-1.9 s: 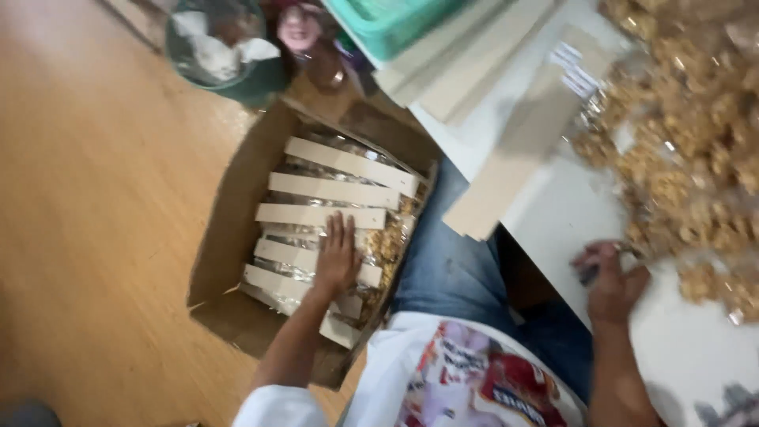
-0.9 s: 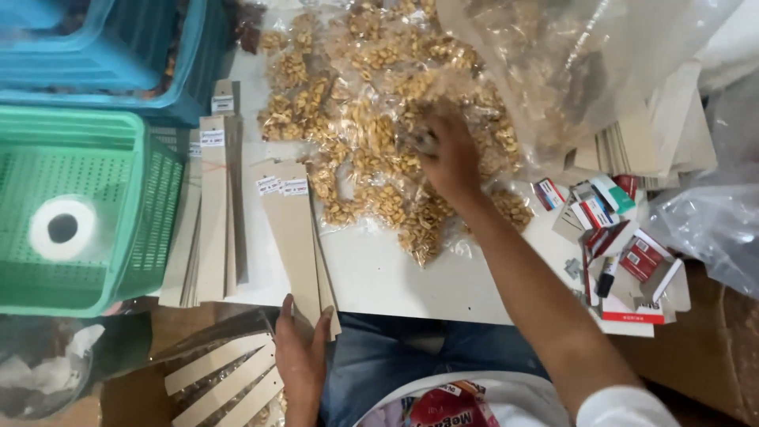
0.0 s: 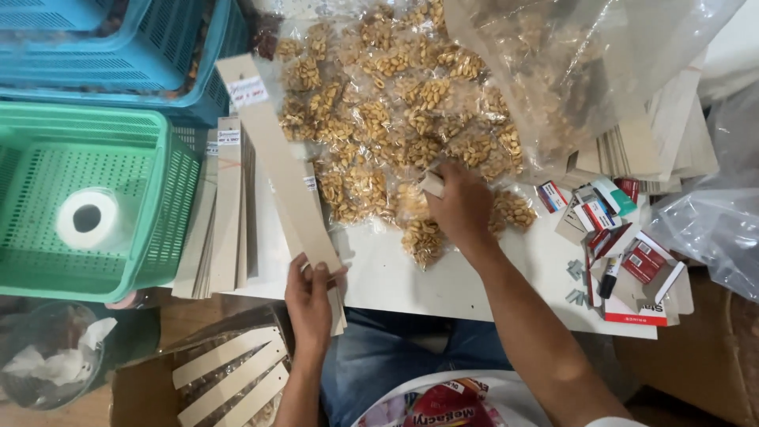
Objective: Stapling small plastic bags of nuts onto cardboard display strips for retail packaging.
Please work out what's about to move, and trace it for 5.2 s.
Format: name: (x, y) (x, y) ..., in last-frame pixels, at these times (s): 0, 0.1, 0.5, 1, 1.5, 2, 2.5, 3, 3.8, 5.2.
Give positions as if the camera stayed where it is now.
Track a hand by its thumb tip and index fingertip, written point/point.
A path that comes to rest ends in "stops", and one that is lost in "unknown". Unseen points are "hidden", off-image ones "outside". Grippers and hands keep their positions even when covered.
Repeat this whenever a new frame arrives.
small beige stapler: (433, 184) (438, 182) (404, 216) (406, 202) (420, 185) (410, 189) (423, 182) (396, 170) (444, 158) (413, 199)
labelled cardboard display strip: (282, 168) (275, 155) (330, 119) (325, 122) (318, 135) (327, 126) (323, 128) (305, 104) (280, 121) (321, 135)
small clear bag of nuts: hidden hidden (380, 246) (387, 240) (392, 234) (389, 239) (390, 236) (383, 244) (373, 239) (383, 249)
left hand: (318, 266)/(313, 253) (323, 256)/(327, 246) (337, 227)/(365, 220) (367, 226)/(371, 210) (376, 216)/(375, 201) (373, 214)/(378, 200) (373, 214)/(375, 199) (364, 233)/(353, 230) (350, 229)/(358, 225) (358, 228)/(348, 224)
right hand: (428, 183)/(434, 174) (428, 187)/(437, 171) (391, 222)/(398, 209) (375, 212)/(381, 202) (387, 198)/(389, 184) (382, 204)/(383, 190) (392, 199)/(394, 169) (380, 152)/(362, 175) (424, 178)/(424, 159) (422, 229)/(402, 184)

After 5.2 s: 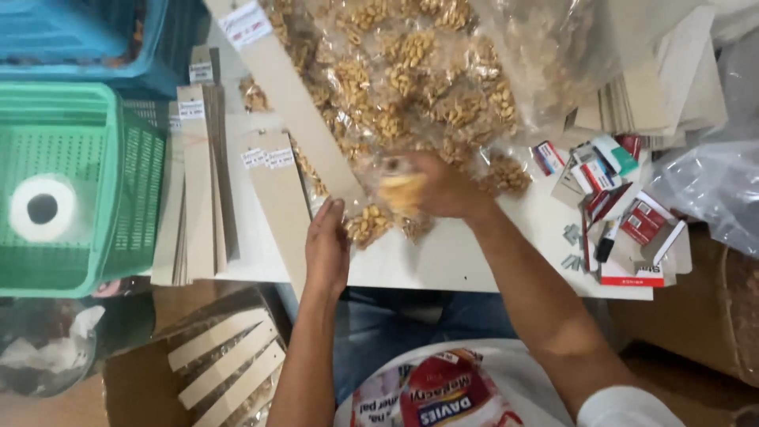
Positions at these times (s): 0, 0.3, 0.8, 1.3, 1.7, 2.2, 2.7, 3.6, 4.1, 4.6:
small beige stapler: (397, 168) (374, 159) (325, 147) (437, 149) (408, 162) (344, 182) (344, 151) (371, 176) (339, 153) (354, 144)
labelled cardboard display strip: (293, 101) (294, 96) (250, 139) (263, 156) (283, 151) (283, 133) (307, 148) (275, 156) (283, 160) (323, 161)
small clear bag of nuts: (369, 224) (366, 228) (357, 245) (364, 247) (362, 247) (358, 253) (360, 252) (362, 252) (362, 253) (376, 251)
small clear bag of nuts: (401, 192) (363, 211) (352, 233) (354, 234) (353, 235) hidden hidden hidden hidden hidden
small clear bag of nuts: hidden hidden hidden hidden hidden hidden hidden (372, 196) (342, 223) (364, 224)
left hand: (340, 203)/(331, 198) (338, 201)/(353, 209) (322, 224)/(340, 236) (323, 225)/(313, 221) (322, 218)/(318, 214) (294, 200)/(313, 209) (335, 224)/(350, 242) (308, 216)/(308, 208) (315, 213)/(330, 225) (341, 217)/(352, 222)
right hand: (408, 201)/(386, 152) (350, 182)/(364, 164) (303, 160)/(324, 159) (426, 166)/(427, 132) (399, 174)/(394, 145) (332, 204)/(330, 170) (327, 144)/(314, 170) (358, 179)/(348, 180) (314, 160)/(325, 157) (338, 132)/(329, 160)

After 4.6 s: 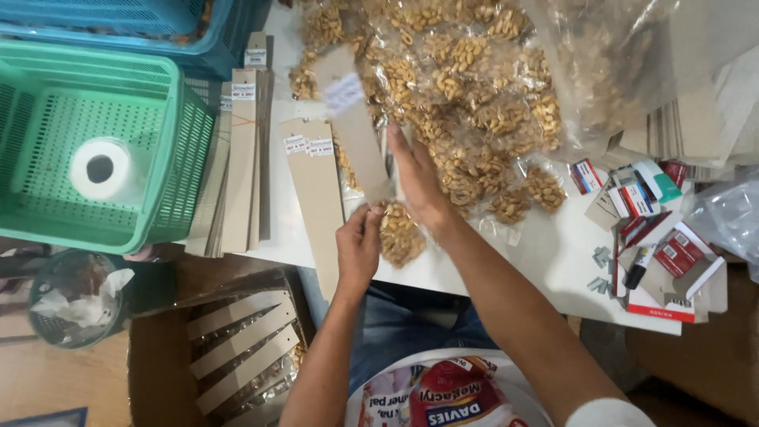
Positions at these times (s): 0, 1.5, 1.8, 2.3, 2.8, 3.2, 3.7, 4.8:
small beige stapler: (401, 140) (425, 162) (426, 157) (427, 157) (427, 160) (427, 160) (430, 117) (403, 159)
labelled cardboard display strip: (365, 154) (377, 161) (377, 161) (377, 161) (377, 161) (377, 161) (388, 165) (367, 153)
small clear bag of nuts: (396, 219) (387, 203) (387, 203) (387, 203) (387, 203) (387, 203) (397, 206) hidden
left hand: (376, 209)/(385, 216) outside/(122, 402) (117, 351)/(112, 324) (102, 343)/(102, 315) (205, 355)/(197, 313) (359, 228)/(356, 214) (390, 190)/(379, 186) (379, 179)/(386, 196)
right hand: (389, 126)/(374, 153) (413, 169)/(427, 143) (415, 168)/(432, 141) (416, 164)/(433, 138) (418, 169)/(434, 143) (420, 168)/(434, 141) (411, 124)/(415, 126) (390, 168)/(402, 158)

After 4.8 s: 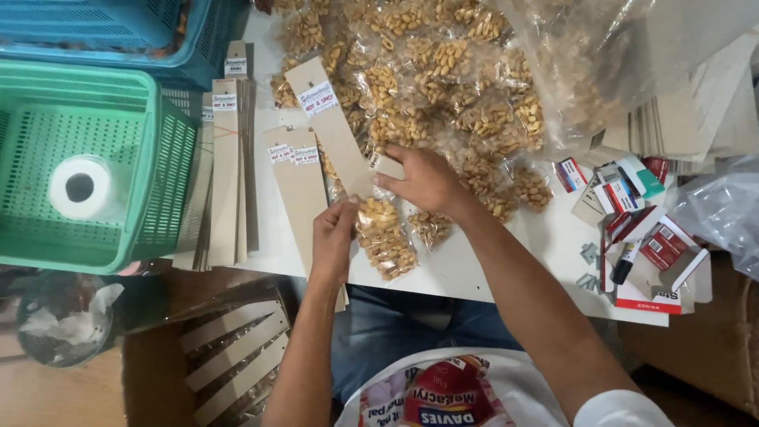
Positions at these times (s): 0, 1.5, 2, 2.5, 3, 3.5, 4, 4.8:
small beige stapler: (387, 166) (379, 160) (393, 123) (435, 131) (417, 153) (385, 194) (373, 233) (412, 137)
labelled cardboard display strip: (350, 164) (355, 160) (360, 164) (342, 176) (336, 186) (345, 178) (346, 181) (357, 179)
small clear bag of nuts: hidden (375, 199) (379, 204) (368, 205) (359, 207) (362, 207) hidden hidden
small clear bag of nuts: hidden hidden hidden hidden hidden (369, 145) (360, 194) (374, 202)
left hand: (363, 190)/(371, 206) (329, 171)/(345, 172) (356, 189)/(369, 207) (341, 194)/(353, 206) (334, 194)/(327, 189) (337, 193)/(339, 180) (346, 185)/(355, 198) (357, 200)/(360, 204)
right hand: (374, 176)/(386, 165) (365, 176)/(371, 155) (361, 110)/(364, 129) (409, 143)/(422, 122) (420, 150)/(419, 138) (374, 181)/(377, 174) (358, 219)/(366, 210) (388, 136)/(382, 145)

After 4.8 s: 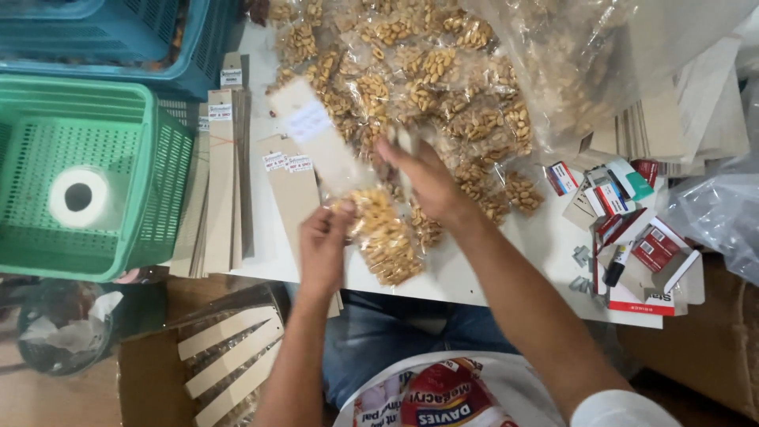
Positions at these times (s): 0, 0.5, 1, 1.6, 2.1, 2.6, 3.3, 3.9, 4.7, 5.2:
small beige stapler: (402, 142) (421, 242) (408, 226) (417, 169) (441, 133) (378, 135) (408, 80) (360, 137) (374, 113) (443, 310)
labelled cardboard display strip: (350, 184) (310, 197) (316, 194) (339, 195) (361, 204) (364, 203) (350, 210) (363, 208) (371, 214) (356, 217)
small clear bag of nuts: (398, 268) (393, 280) (396, 273) (397, 273) (405, 285) (406, 289) (406, 286) (406, 288) (406, 286) (412, 292)
small clear bag of nuts: (366, 206) (308, 186) (320, 186) (350, 197) (366, 206) hidden hidden hidden hidden hidden
small clear bag of nuts: hidden hidden hidden hidden (382, 159) (368, 207) (352, 209) hidden hidden hidden
small clear bag of nuts: hidden hidden hidden hidden hidden hidden hidden (342, 194) (368, 198) (345, 194)
left hand: (350, 204)/(353, 208) (284, 181)/(295, 182) (299, 183)/(308, 186) (335, 194)/(339, 196) (341, 189)/(342, 180) (344, 187)/(357, 205) (326, 190)/(329, 209) (296, 173)/(327, 166) (345, 182)/(359, 200) (333, 179)/(336, 179)
right hand: (378, 142)/(373, 151) (401, 260)/(395, 238) (385, 246)/(385, 237) (409, 183)/(418, 159) (402, 160)/(409, 158) (351, 145)/(361, 138) (402, 90)/(404, 86) (344, 150)/(354, 140) (348, 122)/(353, 149) (429, 305)/(428, 291)

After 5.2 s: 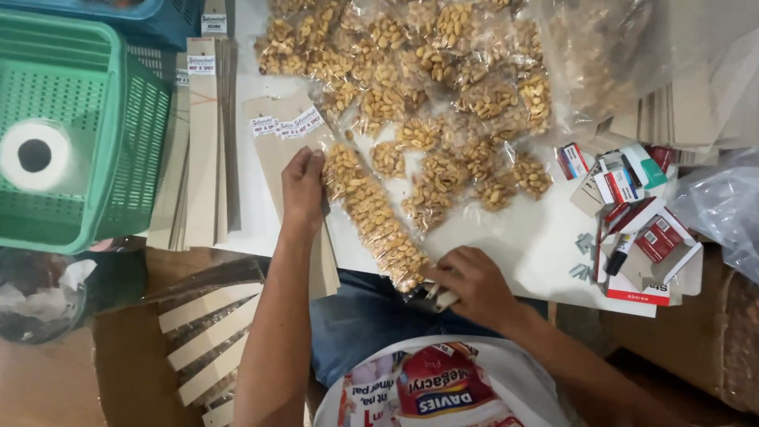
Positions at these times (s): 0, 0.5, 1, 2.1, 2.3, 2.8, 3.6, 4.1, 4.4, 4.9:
small beige stapler: (441, 294) (408, 285) (388, 266) (441, 225) (439, 225) (402, 198) (405, 223) (395, 212) (371, 194) (410, 198)
labelled cardboard display strip: (353, 193) (348, 193) (351, 193) (358, 195) (358, 197) (315, 163) (308, 200) (309, 193) (273, 181) outside
small clear bag of nuts: (409, 274) hidden hidden (412, 273) (413, 273) (403, 246) (401, 280) (399, 269) hidden hidden
small clear bag of nuts: (342, 167) (340, 167) (340, 164) (343, 166) (340, 168) (296, 157) (266, 169) (281, 172) (291, 189) outside
left hand: (329, 150)/(333, 150) (327, 151)/(332, 149) (325, 153)/(332, 149) (327, 150)/(330, 150) (321, 155)/(321, 152) (273, 129)/(281, 137) (236, 155)/(247, 158) (251, 154)/(259, 157) (249, 166)/(255, 167) outside
right hand: (427, 289)/(426, 274) (415, 265)/(413, 266) (389, 270)/(384, 246) (441, 216)/(440, 210) (441, 215)/(439, 209) (402, 215)/(406, 214) (384, 248)/(382, 238) (371, 232)/(374, 227) (340, 214)/(346, 203) (413, 194)/(405, 183)

